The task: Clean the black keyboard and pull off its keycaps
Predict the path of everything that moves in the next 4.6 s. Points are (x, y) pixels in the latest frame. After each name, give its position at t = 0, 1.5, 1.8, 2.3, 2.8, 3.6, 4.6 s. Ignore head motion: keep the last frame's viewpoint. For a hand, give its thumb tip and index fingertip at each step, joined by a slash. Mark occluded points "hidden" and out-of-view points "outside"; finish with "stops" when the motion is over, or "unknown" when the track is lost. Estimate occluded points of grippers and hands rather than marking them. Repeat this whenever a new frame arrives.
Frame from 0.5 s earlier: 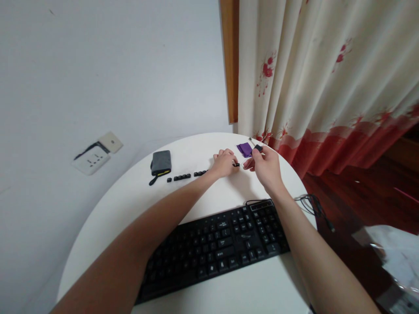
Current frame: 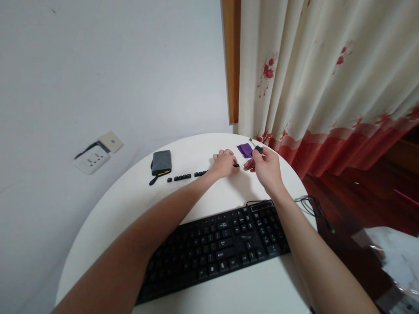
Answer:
black keycap puller with wire loops: (259, 150) (236, 183) (234, 170) (244, 164) (268, 146) stops
black keycap: hidden (241, 201) (233, 189) (236, 192) (245, 167) (240, 163) hidden
left hand: (239, 168)/(237, 166) (248, 207)/(246, 206) (236, 195)/(232, 186) (237, 194)/(237, 189) (247, 171)/(246, 167) (244, 167)/(242, 165) (243, 162)/(239, 160)
right hand: (252, 149)/(252, 155) (237, 190)/(243, 195) (232, 176)/(233, 180) (240, 167)/(241, 170) (263, 147)/(261, 151) (260, 147)/(259, 152) (259, 147)/(258, 152)

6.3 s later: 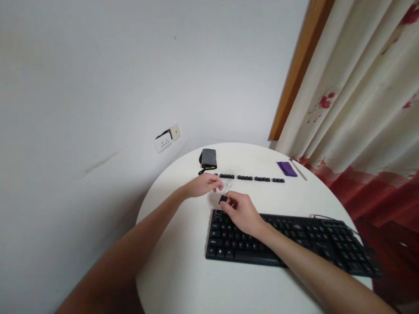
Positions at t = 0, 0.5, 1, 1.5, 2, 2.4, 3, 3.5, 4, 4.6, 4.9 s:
black keycap puller with wire loops: (223, 199) (215, 214) (223, 200) (239, 187) (243, 185) (240, 187) (239, 188) (238, 189) (238, 189) (236, 190) (231, 194)
black keycap: hidden hidden (221, 216) (231, 199) (226, 188) (212, 183) (213, 180) stops
left hand: (221, 186)/(221, 192) (219, 204)/(220, 206) (219, 226)/(218, 219) (231, 203)/(233, 200) (224, 191)/(225, 188) (212, 185)/(211, 180) (212, 184)/(210, 182) (212, 184)/(211, 181) (215, 183)/(212, 180) (215, 182)/(211, 180) (217, 184)/(217, 186)
right hand: (223, 204)/(225, 210) (217, 217)/(218, 222) (220, 205)/(223, 214) (235, 189)/(236, 194) (239, 186)/(239, 191) (237, 187)/(237, 192) (236, 188)/(236, 194) (235, 189)/(235, 195) (234, 189)/(235, 195) (233, 191)/(234, 196) (229, 197)/(230, 204)

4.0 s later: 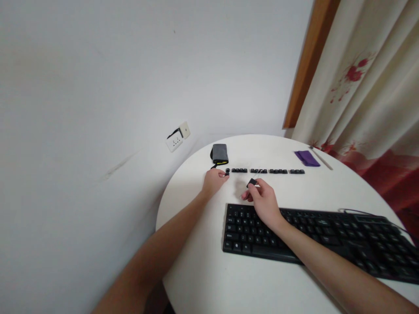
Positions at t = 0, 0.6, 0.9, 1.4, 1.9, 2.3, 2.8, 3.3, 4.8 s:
black keycap puller with wire loops: (252, 183) (251, 184) (245, 188) (239, 195) (236, 207) (239, 200) (238, 196) (247, 186) (257, 179)
black keycap: hidden hidden hidden hidden hidden hidden hidden (243, 203) (251, 191)
left hand: (228, 177)/(226, 175) (228, 177)/(225, 174) (230, 179)/(230, 180) (231, 216)/(232, 208) (234, 221)/(234, 212) (234, 221)/(235, 210) (236, 220)/(235, 212) (239, 207)/(240, 205) (249, 193)/(249, 189)
right hand: (248, 183)/(249, 189) (247, 185)/(248, 190) (243, 192)/(245, 199) (238, 200)/(241, 208) (238, 211)/(239, 217) (238, 205)/(234, 207) (237, 200)/(236, 207) (243, 188)/(245, 197) (255, 180)/(253, 186)

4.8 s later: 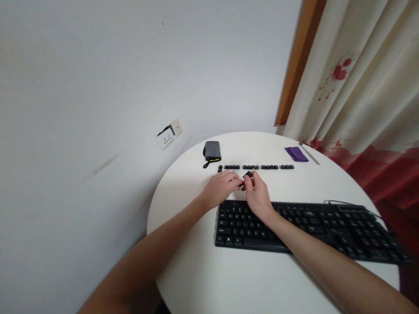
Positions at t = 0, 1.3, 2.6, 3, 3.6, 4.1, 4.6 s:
black keycap: (242, 187) (239, 182) (226, 177) (225, 176) (224, 174) stops
left hand: (240, 189)/(240, 185) (239, 185)/(242, 178) (228, 178)/(229, 176) (225, 178)/(227, 173) (224, 176)/(219, 160) (223, 174)/(216, 159) (222, 174)/(216, 159)

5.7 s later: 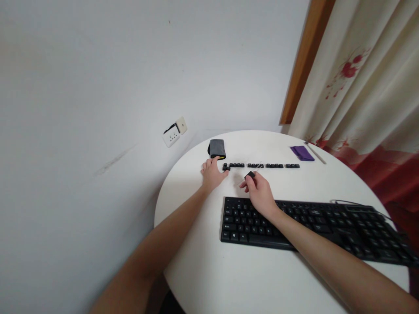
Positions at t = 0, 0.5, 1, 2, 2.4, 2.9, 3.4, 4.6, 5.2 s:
black keycap puller with wire loops: (250, 175) (254, 173) (246, 185) (238, 191) (242, 186) (257, 173) (256, 173) (262, 171) (261, 172)
black keycap: hidden hidden hidden hidden (242, 206) (249, 185) (251, 187) (232, 171) (232, 171)
left hand: (227, 171)/(219, 158) (214, 166)/(217, 159) (239, 195)/(239, 196) (238, 214)/(240, 205) (238, 210)/(239, 205) (248, 190)/(249, 183) (250, 190)/(252, 187) (234, 173)/(234, 171) (233, 173)/(233, 165)
right hand: (247, 176)/(246, 183) (251, 173)/(250, 179) (245, 189)/(245, 193) (239, 197)/(240, 201) (240, 191)/(242, 198) (253, 176)/(256, 181) (254, 175)/(256, 181) (257, 171)/(259, 178) (257, 172)/(258, 178)

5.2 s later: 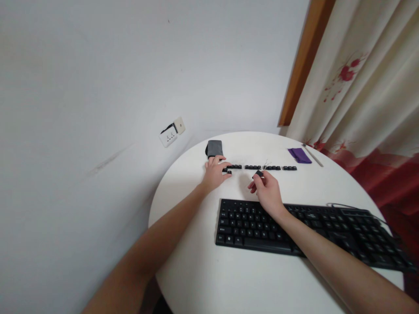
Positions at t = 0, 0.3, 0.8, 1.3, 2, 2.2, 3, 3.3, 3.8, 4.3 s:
left hand: (230, 175)/(231, 166) (229, 174)/(229, 164) (230, 173)/(229, 163) (227, 173)/(225, 159) (219, 175)/(216, 173) (219, 174)/(217, 173) (220, 173)/(218, 170) (226, 171)/(229, 165) (228, 176)/(234, 170) (228, 176)/(233, 171)

